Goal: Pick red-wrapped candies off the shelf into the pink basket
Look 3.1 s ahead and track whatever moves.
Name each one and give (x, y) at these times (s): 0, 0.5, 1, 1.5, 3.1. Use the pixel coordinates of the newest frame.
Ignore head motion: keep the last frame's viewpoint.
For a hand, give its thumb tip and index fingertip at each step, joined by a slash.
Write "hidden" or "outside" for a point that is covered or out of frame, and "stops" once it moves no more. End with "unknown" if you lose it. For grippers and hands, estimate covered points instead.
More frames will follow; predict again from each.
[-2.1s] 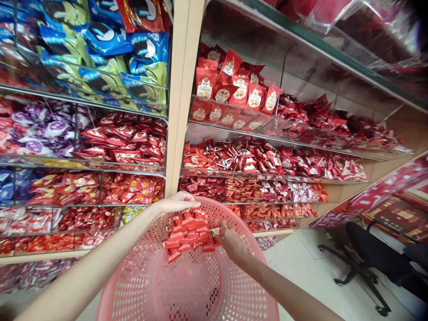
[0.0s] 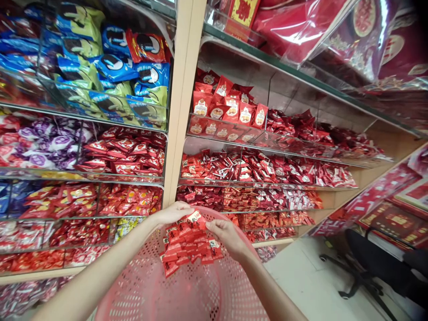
right hand: (207, 223)/(210, 235) (204, 233)/(200, 227) (210, 227)/(206, 226) (211, 223)/(210, 227) (207, 229)/(213, 238)

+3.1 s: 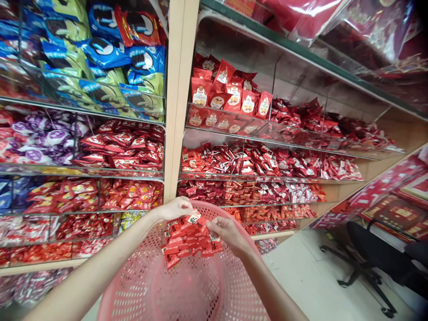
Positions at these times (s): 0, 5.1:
right hand: (208, 223)/(214, 231) (217, 247)/(210, 235)

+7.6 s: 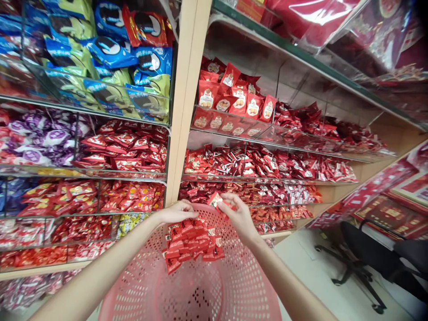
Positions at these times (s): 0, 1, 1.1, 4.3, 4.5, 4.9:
red-wrapped candy with white label: (216, 201) (212, 228) (212, 230) (214, 223) stops
right hand: (221, 203)/(221, 197) (218, 230)/(220, 230) (217, 230)/(218, 231) (217, 224)/(218, 220) (216, 223)/(217, 220) (217, 222)/(219, 228)

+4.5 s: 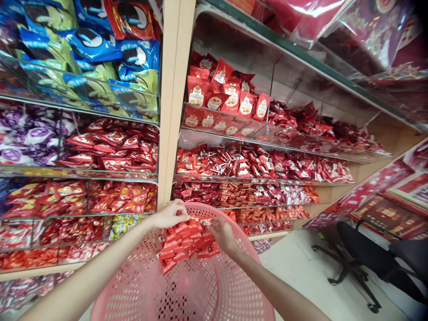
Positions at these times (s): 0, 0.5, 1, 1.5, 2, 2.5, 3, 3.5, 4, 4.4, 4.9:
pink plastic basket: (183, 274) (184, 272) (199, 254) (199, 246) (192, 249) (192, 252) (194, 262) (191, 263) (191, 264) (191, 263) (194, 252)
red-wrapped candy with white label: (206, 226) (206, 226) (214, 218) (212, 219) (210, 221) (210, 222) (211, 222) hidden hidden hidden hidden
red-wrapped candy with white label: hidden hidden hidden hidden hidden hidden (209, 186) (203, 218) (203, 221) (202, 220) (204, 217)
left hand: (190, 217)/(186, 220) (191, 217)/(186, 220) (196, 201)/(192, 213) (196, 203)/(188, 216) (195, 206)/(185, 216) (195, 206)/(185, 216) (193, 196)/(187, 215) (191, 194)/(189, 216) stops
right hand: (209, 225)/(211, 221) (211, 224)/(212, 230) (222, 206)/(221, 212) (212, 156)/(206, 153) (189, 157)/(186, 155) (189, 155)/(186, 156) (215, 188)/(212, 184) (208, 216)/(209, 211) (206, 219)/(206, 218) (207, 218)/(205, 219) (197, 155)/(192, 154)

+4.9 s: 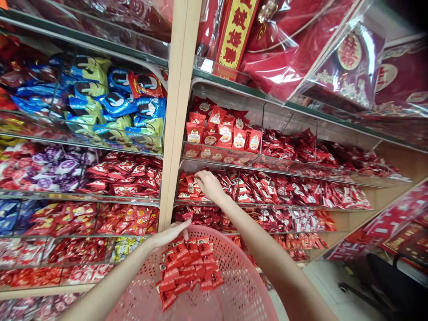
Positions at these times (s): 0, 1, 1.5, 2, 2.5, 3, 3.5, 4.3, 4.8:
pink plastic basket: (190, 285) (190, 290) (190, 294) (188, 297) (187, 297) (188, 296) (187, 299) (187, 299) (188, 294)
red-wrapped candy with white label: hidden hidden (210, 200) (198, 245) (192, 244) (195, 241) (196, 241) (199, 247) (193, 244)
left hand: (191, 219)/(188, 242) (191, 220)/(190, 240) (193, 221)/(191, 241) (192, 221)/(191, 237) (191, 222)/(191, 233) (192, 224)/(192, 232) (195, 233)/(186, 240) (195, 230)/(190, 232) (193, 229)/(189, 230)
right hand: (199, 181)/(194, 179) (192, 180)/(191, 182) (222, 206)/(218, 208) (203, 242)/(206, 245) (195, 240)/(197, 244) (197, 241)/(199, 248) (198, 250)/(196, 259) (197, 254)/(199, 261) (191, 247)/(194, 254)

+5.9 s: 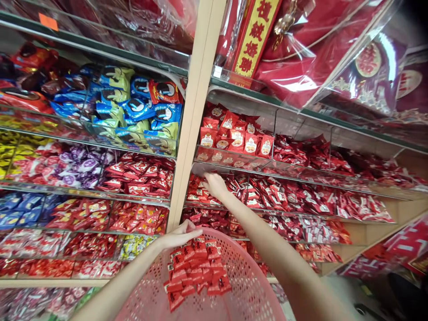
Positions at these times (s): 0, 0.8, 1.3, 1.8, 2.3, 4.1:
pink plastic basket: (199, 286) (197, 289) (199, 293) (198, 288) (197, 292) (195, 295)
red-wrapped candy with white label: hidden hidden hidden hidden (206, 190) (215, 247)
left hand: (201, 231)/(195, 232) (199, 225)/(196, 232) (199, 222)/(197, 221) (199, 222)/(200, 226) (199, 222)/(200, 221) (199, 221)/(200, 234)
right hand: (204, 182)/(202, 180) (201, 183)/(198, 174) (197, 173)/(193, 172) (191, 182)/(193, 180) (212, 184)/(210, 188) (220, 234)/(217, 254)

